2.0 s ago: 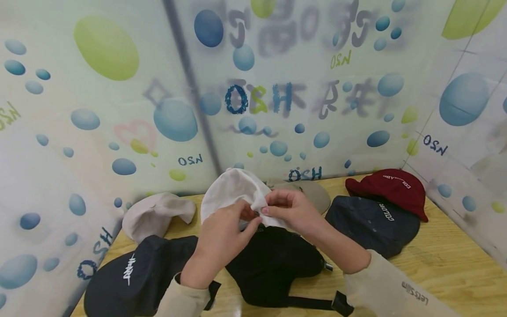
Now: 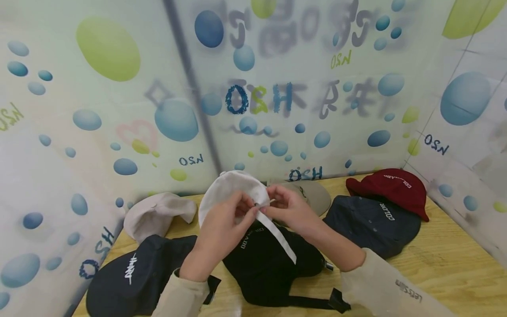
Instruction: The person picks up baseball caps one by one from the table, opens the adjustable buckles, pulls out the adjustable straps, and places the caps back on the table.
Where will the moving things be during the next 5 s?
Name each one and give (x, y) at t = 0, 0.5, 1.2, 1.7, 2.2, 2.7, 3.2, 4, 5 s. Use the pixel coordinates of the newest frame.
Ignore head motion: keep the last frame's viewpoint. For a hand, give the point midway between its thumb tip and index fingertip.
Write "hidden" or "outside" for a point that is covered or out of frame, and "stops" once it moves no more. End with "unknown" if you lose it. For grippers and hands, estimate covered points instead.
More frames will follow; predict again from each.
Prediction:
white baseball cap: (234, 194) (235, 192) (236, 191) (237, 191) (238, 191) (237, 192) (239, 195) (238, 204) (237, 206)
left hand: (250, 210) (246, 212) (248, 209) (239, 209) (236, 202) (244, 206) (226, 206) (226, 180) (232, 176)
right hand: (257, 202) (259, 201) (259, 203) (262, 204) (262, 205) (256, 207) (257, 211) (260, 210) (267, 203)

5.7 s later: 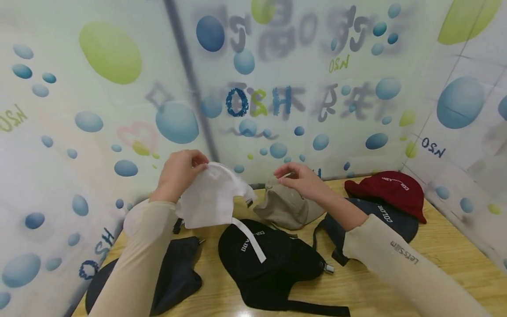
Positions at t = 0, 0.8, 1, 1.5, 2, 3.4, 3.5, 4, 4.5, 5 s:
white baseball cap: (211, 195) (227, 202) (228, 202) (227, 207) (226, 208) (215, 202) stops
beige baseball cap: (288, 205) (288, 205) (287, 206) (285, 204) (281, 189) (273, 202) (272, 201) (268, 199) (266, 200) (264, 202)
left hand: (202, 165) (220, 177) (222, 179) (226, 186) (228, 186) (254, 190) (252, 189) (250, 186) (258, 212) (252, 211)
right hand: (272, 177) (263, 187) (262, 189) (268, 181) (282, 158) (262, 168) (264, 170) (270, 203) (265, 209) (260, 211)

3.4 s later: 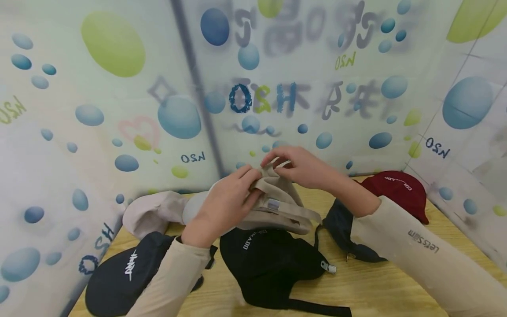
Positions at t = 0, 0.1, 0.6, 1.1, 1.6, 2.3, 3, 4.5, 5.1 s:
beige baseball cap: (278, 201) (277, 200) (273, 197) (270, 199) (268, 201) (270, 203) (269, 205) stops
left hand: (258, 189) (256, 187) (254, 185) (262, 210) (255, 209) (255, 211) (259, 212) (255, 212) (234, 205)
right hand: (266, 166) (268, 168) (274, 202) (268, 207) (263, 209) (265, 210) (267, 211) (267, 211) (276, 213)

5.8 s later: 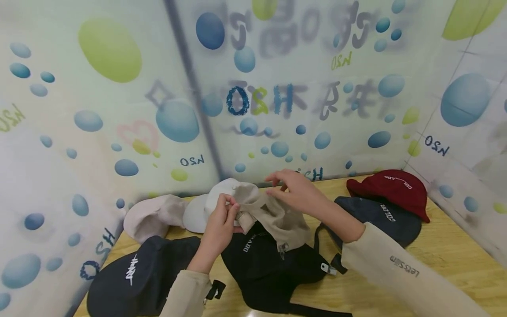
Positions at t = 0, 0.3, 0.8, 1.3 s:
beige baseball cap: (275, 217) (275, 219) (283, 212) (290, 192)
left hand: (234, 205) (234, 206) (239, 212) (225, 212)
right hand: (263, 186) (264, 195) (277, 178) (283, 163)

